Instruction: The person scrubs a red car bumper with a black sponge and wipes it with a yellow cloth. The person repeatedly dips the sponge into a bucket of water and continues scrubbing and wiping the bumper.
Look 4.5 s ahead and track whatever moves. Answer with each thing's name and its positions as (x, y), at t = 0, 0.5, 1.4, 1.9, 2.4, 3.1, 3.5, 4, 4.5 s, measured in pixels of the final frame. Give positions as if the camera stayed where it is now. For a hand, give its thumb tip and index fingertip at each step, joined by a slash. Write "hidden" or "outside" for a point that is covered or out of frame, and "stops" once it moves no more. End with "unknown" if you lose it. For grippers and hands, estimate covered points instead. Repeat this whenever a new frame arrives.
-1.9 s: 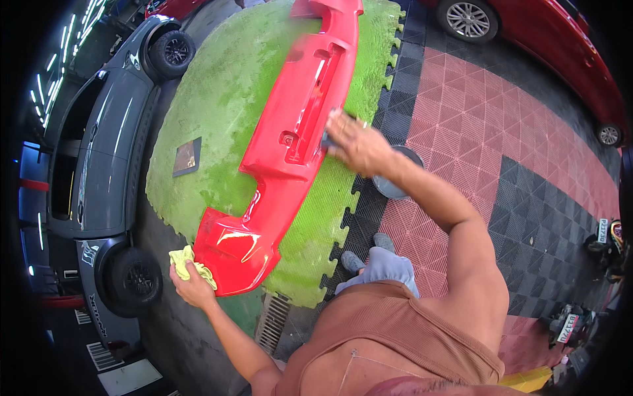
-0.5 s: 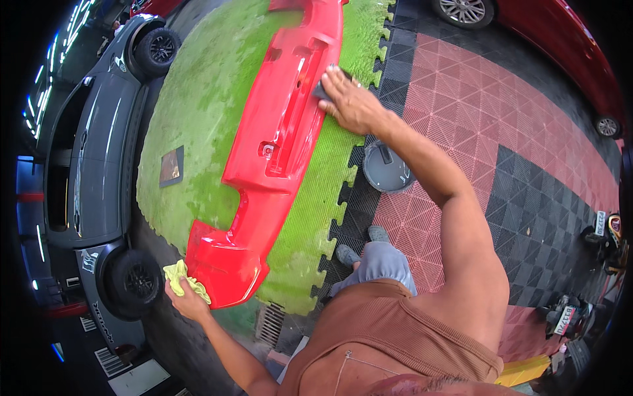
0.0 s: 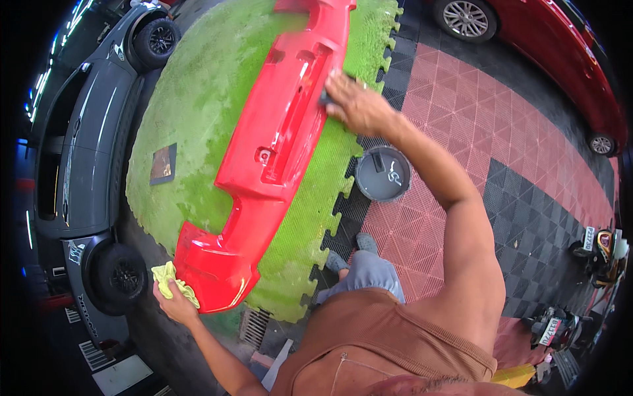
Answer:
black sanding sponge: (328, 96) (332, 83) (326, 102) (326, 106) (307, 161) (391, 208) (428, 229) (464, 192) (452, 191)
yellow cloth: (173, 282) (176, 283) (174, 282) (173, 280) (174, 280) (166, 279) (295, 175) (343, 68) (316, 170)
left hand: (168, 281)/(157, 280) (169, 282)/(158, 281) (170, 279)/(156, 279) (168, 276)/(154, 276) (171, 279)/(157, 279) (160, 275)/(148, 272) (294, 193)/(296, 165) (356, 67)/(349, 52) (325, 167)/(317, 155)
right hand: (326, 108)/(329, 78) (330, 97)/(332, 73) (327, 113)/(326, 87) (323, 118)/(330, 89) (306, 179)/(305, 141) (377, 209)/(381, 179) (423, 235)/(425, 217) (465, 193)/(462, 184) (453, 192)/(449, 183)

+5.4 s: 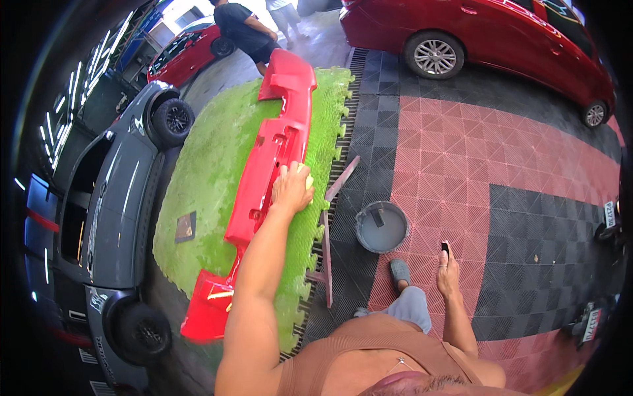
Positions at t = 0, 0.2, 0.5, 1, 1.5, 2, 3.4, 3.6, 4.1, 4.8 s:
black sanding sponge: (445, 249) (428, 241) (410, 245) (387, 251) (398, 243) (389, 242) (382, 236) (394, 235) (381, 232) (394, 218)
yellow cloth: (309, 184) (283, 232) (258, 308) (216, 347) (230, 343) (232, 341) hidden hidden hidden hidden
left hand: (310, 188)/(305, 175) (288, 225)/(279, 214) (258, 302)/(253, 287) (202, 343)/(185, 337) (190, 330)/(196, 328) (191, 329)/(195, 328) (165, 343)/(167, 354) (163, 349)/(165, 359) (181, 347)/(180, 354) (198, 328)/(203, 331)
right hand: (443, 252)/(444, 244) (427, 245)/(428, 234) (408, 250)/(410, 237) (381, 256)/(384, 247) (395, 247)/(396, 234) (386, 247)/(387, 233) (386, 239)/(386, 234) (387, 238)/(389, 236) (379, 234)/(379, 235) (395, 214)/(397, 217)

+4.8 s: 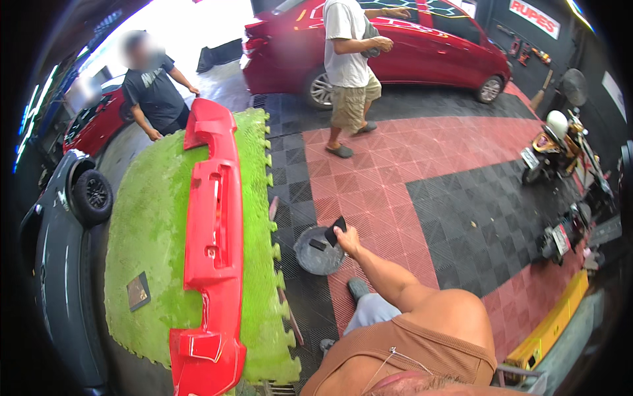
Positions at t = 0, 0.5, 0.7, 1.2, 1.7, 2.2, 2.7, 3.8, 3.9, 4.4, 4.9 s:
black sanding sponge: (335, 231) (371, 230) (359, 226) (331, 213) (358, 223) (372, 230) (369, 225) (334, 226) (328, 232) (318, 223) (350, 238)
left hand: (192, 395)/outside (183, 377)/(191, 369) (182, 379)/(190, 370) (186, 382)/(194, 373) (186, 378)/(193, 370) (186, 375)/(193, 367) (186, 374)/(194, 366) (190, 386)/(183, 381) (190, 386)/(183, 381) (188, 380)/(187, 374) (188, 362)/(194, 353)
right hand: (335, 226)/(337, 230) (370, 227)/(373, 221) (356, 226)/(357, 218) (332, 212)/(333, 210) (368, 220)/(358, 220) (377, 227)/(371, 226) (376, 225)/(367, 219) (333, 234)/(330, 221) (325, 238)/(322, 225) (321, 229)/(316, 228) (357, 235)/(352, 232)

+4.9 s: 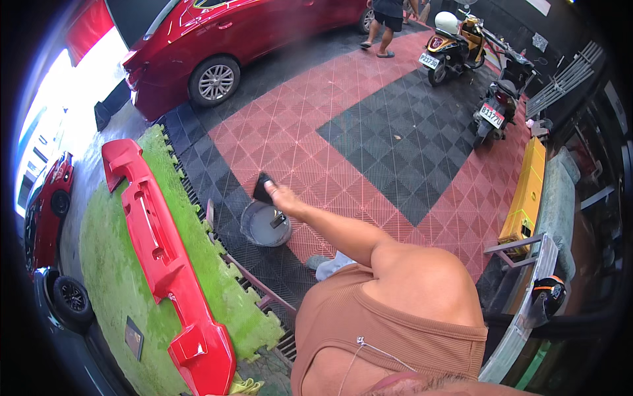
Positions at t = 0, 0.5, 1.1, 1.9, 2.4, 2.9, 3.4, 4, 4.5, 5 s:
black sanding sponge: (263, 188) (265, 178) (256, 170) (240, 178) (205, 321) (198, 302) (196, 298) (192, 291) (194, 298) (198, 298)
left hand: (198, 375)/(202, 367) (198, 371)/(203, 365) (198, 372)/(204, 365) (207, 395)/(207, 390) outside (210, 395)/outside outside stops
right hand: (266, 181)/(265, 183) (268, 175)/(265, 177) (253, 176)/(253, 178) (232, 182)/(235, 196) (218, 316)/(193, 310) (220, 307)/(193, 295) (213, 304)/(191, 284) (208, 297)/(188, 277) (213, 305)/(192, 286) (214, 304)/(192, 288)

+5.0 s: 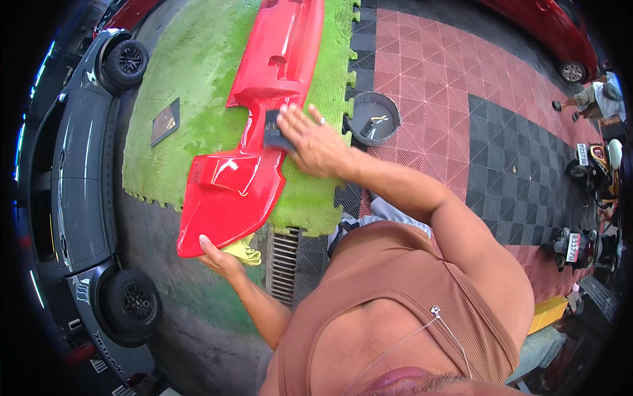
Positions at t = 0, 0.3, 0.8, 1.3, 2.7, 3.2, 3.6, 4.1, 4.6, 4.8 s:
black sanding sponge: (278, 131) (277, 137) (273, 133) (277, 127) (271, 150) (265, 210) (247, 227) (225, 231) (220, 234) (247, 237)
left hand: (201, 236)/(195, 227) (201, 235)/(194, 225) (202, 234)/(194, 228) (203, 234)/(193, 228) (204, 236)/(196, 230) (204, 234)/(197, 226) (203, 231)/(200, 222) (200, 233)/(196, 223) (181, 244)/(183, 226) (181, 245)/(182, 228)
right hand: (290, 148)/(282, 117) (290, 147)/(282, 116) (289, 142)/(282, 110) (298, 140)/(286, 109) (289, 157)/(273, 129) (277, 209)/(261, 177) (265, 231)/(233, 213) (244, 235)/(215, 220) (239, 237)/(211, 222) (257, 241)/(229, 224)

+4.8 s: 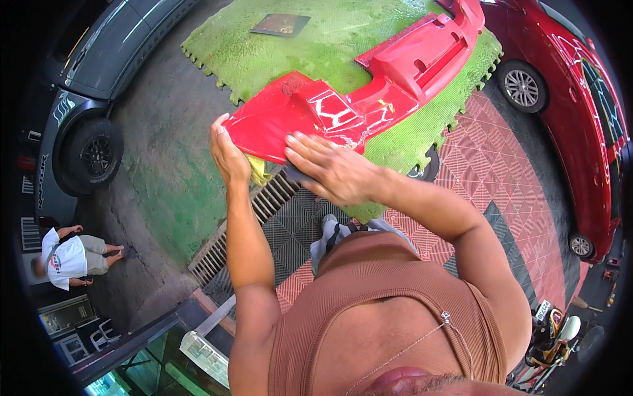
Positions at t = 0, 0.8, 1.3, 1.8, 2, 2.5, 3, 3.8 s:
black sanding sponge: (297, 170) (249, 145) (288, 154) (310, 136) (300, 133) (302, 137) (277, 135) (322, 120)
yellow cloth: (259, 170) (264, 168) (264, 167) (279, 156) (274, 158) (276, 161) (265, 166) (264, 165)
left hand: (218, 128)/(228, 115) (216, 130)/(232, 115) (220, 127)/(231, 113) (239, 118)/(243, 110) (238, 118)/(243, 111) (236, 121)/(241, 111) (221, 124)/(235, 112) (223, 127)/(235, 113)
right hand: (303, 181)/(289, 147) (270, 159)/(246, 131) (303, 167)/(285, 130) (314, 144)/(307, 116) (308, 145)/(304, 116) (303, 142)/(303, 114) (290, 149)/(286, 118) (324, 140)/(310, 115)

